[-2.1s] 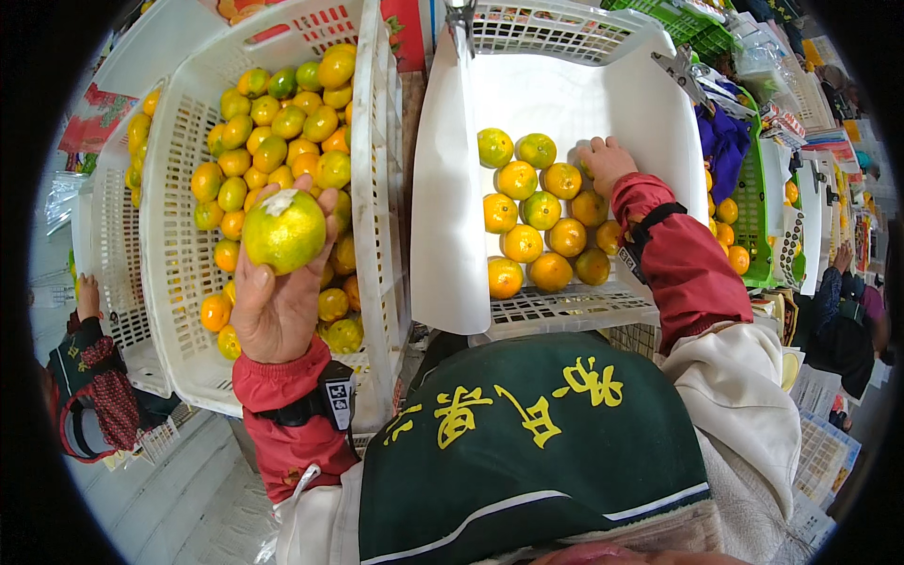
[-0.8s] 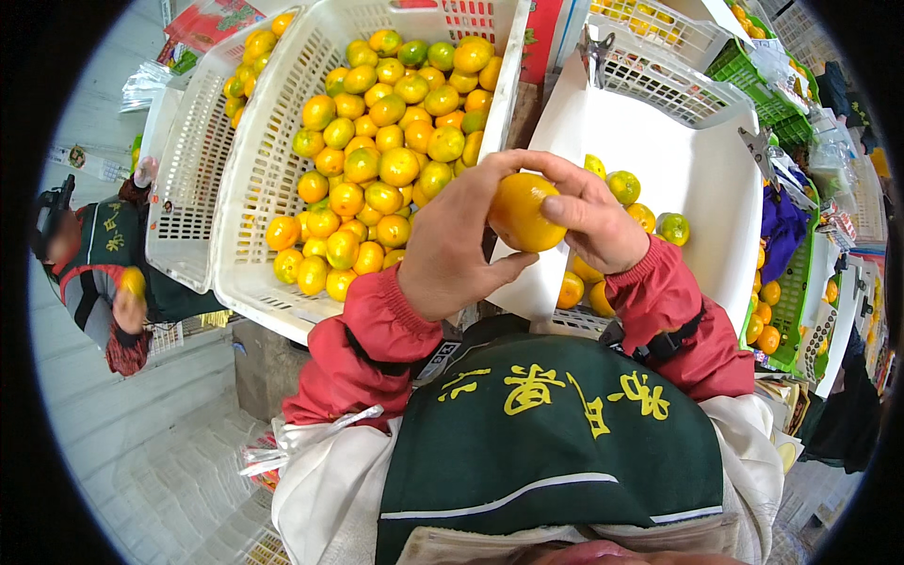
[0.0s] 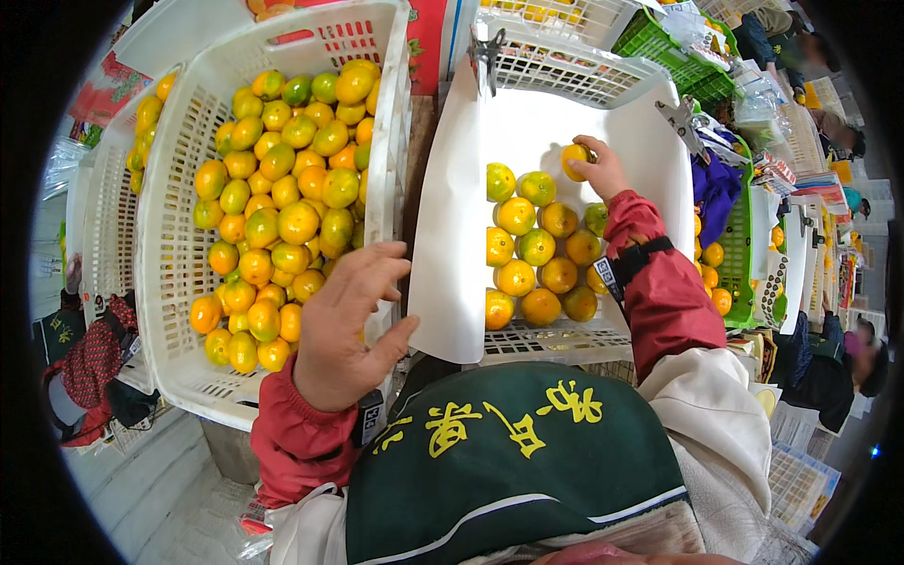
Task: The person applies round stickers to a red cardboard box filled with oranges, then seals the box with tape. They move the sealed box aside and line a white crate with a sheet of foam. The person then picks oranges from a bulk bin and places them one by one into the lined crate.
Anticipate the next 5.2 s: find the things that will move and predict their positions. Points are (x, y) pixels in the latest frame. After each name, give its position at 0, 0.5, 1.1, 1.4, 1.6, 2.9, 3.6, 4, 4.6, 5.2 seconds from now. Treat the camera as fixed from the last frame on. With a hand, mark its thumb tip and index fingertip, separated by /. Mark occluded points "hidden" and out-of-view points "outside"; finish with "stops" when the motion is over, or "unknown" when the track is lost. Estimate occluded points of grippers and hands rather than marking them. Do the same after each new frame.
yellow-green orange: (576, 161) (573, 191) stops
green and yellow orange: (298, 222) (298, 222) (298, 222) (306, 235) (308, 240) (511, 149) (517, 156) stops
green-tinged orange: hidden hidden hidden hidden hidden (257, 237) (336, 269) (474, 200) (558, 159) (558, 166)
left hand: (405, 319)/(399, 266) (456, 351)/(460, 306) (288, 242)/(286, 205) (301, 256)/(297, 214) (314, 263)/(304, 216) (237, 255)/(247, 206) (390, 297)/(328, 200) (391, 298)/(325, 201) (442, 364)/(451, 311) (237, 311)/(232, 271)
right hand: (572, 158)/(572, 140) (584, 200)/(570, 174) (607, 194)/(606, 177) (588, 218)/(582, 201) (567, 216)/(560, 197) (512, 160)/(505, 133) (479, 191)/(442, 180) (517, 182)/(473, 150) (563, 165)/(565, 140) (601, 149)/(602, 130)

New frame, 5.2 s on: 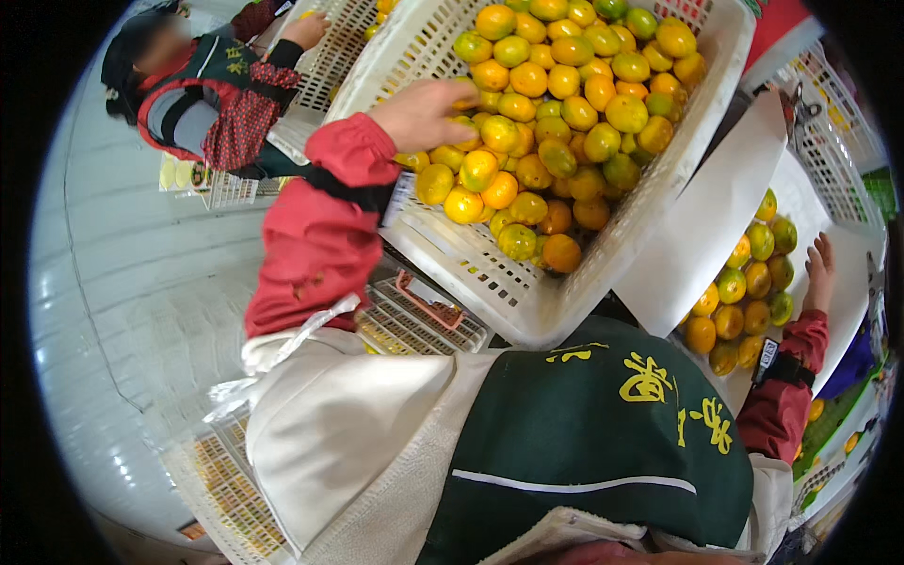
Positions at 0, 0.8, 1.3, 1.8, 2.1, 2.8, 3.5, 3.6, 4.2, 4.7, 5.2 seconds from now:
yellow orange: hidden (479, 104) (765, 227) (814, 267) (811, 250) (812, 253) (801, 263) (799, 262) (807, 270) stops
ripe orange: hidden (565, 177) (565, 177) (565, 177) (565, 177) (565, 177) (527, 190) (526, 193) (598, 146) (755, 223) (815, 240)
yellow orange: hidden (491, 206) (491, 206) (456, 208) (460, 214) (462, 197) (460, 220) (458, 220) (507, 188) (668, 273) (617, 137)
left hand: (467, 146)/(483, 109) (469, 141)/(499, 73) (537, 117)/(537, 93) (460, 205)/(458, 197) (476, 213)/(470, 199) (461, 200)/(487, 163) (477, 215)/(496, 180) (477, 218)/(498, 184) (528, 176)/(554, 125) (673, 238)/(709, 148) (531, 96)/(591, 86)
right hand: (811, 248)/(819, 233) (804, 270)/(806, 241) (781, 237)/(770, 189) (822, 268)/(824, 249) (811, 250)/(818, 236) (811, 261)/(818, 237) (805, 278)/(809, 245) (802, 283)/(804, 245) (823, 265)/(830, 245) (689, 219)/(715, 143) (841, 236)/(811, 200)

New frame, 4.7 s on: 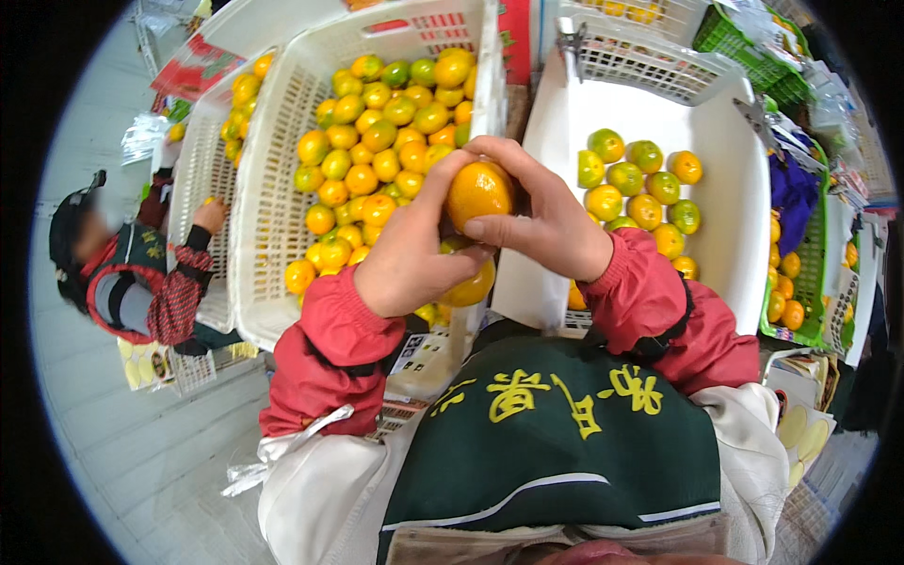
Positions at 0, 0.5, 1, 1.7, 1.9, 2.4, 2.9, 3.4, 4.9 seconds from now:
ripe orange: (480, 195) (646, 139) (624, 110) (624, 121) stops
yellow orange: (468, 278) (373, 213) (353, 206) (450, 197) (473, 216) (621, 102) hidden hidden (591, 117)
left hand: (481, 245)/(468, 156) (320, 214)/(368, 173) (315, 209)/(358, 171) (470, 229)/(417, 170) (490, 252)/(447, 177) (481, 255)/(456, 187) (536, 335)/(541, 299) (334, 209)/(333, 185) (423, 268)/(396, 238)
right hand: (475, 224)/(468, 148) (675, 113)/(623, 110) (615, 115)/(620, 95) (602, 106)/(584, 99) (508, 205)/(477, 171) (618, 111)/(619, 83) (595, 129)/(596, 106) (630, 119)/(629, 98) (674, 199)/(669, 182)

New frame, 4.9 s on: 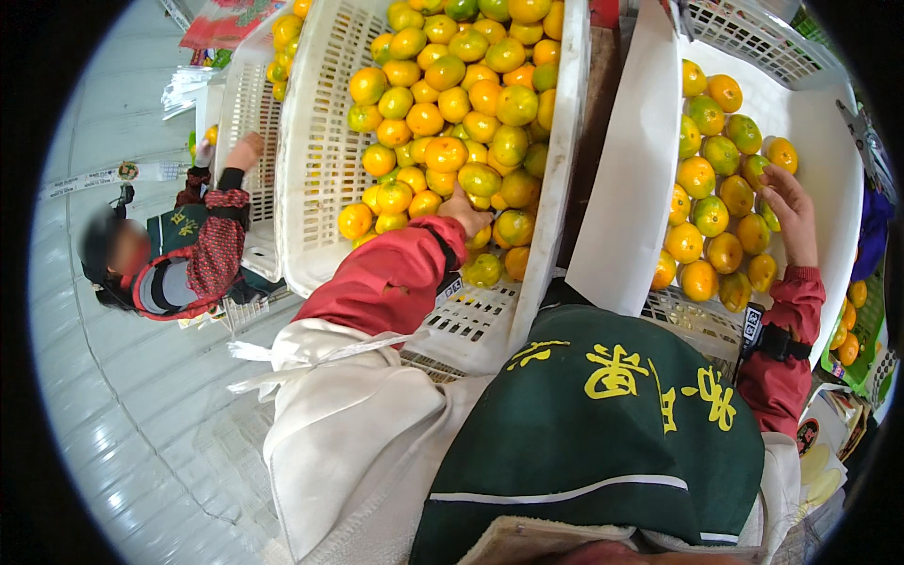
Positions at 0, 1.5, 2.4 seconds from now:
golden orange: hidden (654, 160) (771, 92)
yellow orange: hidden (612, 241) (474, 210)
left hand: (491, 216)/(463, 180) (657, 187)/(631, 114) (411, 172)/(464, 130)
right hand: (767, 190)/(765, 170) (654, 204)/(665, 124) (758, 105)/(767, 70)

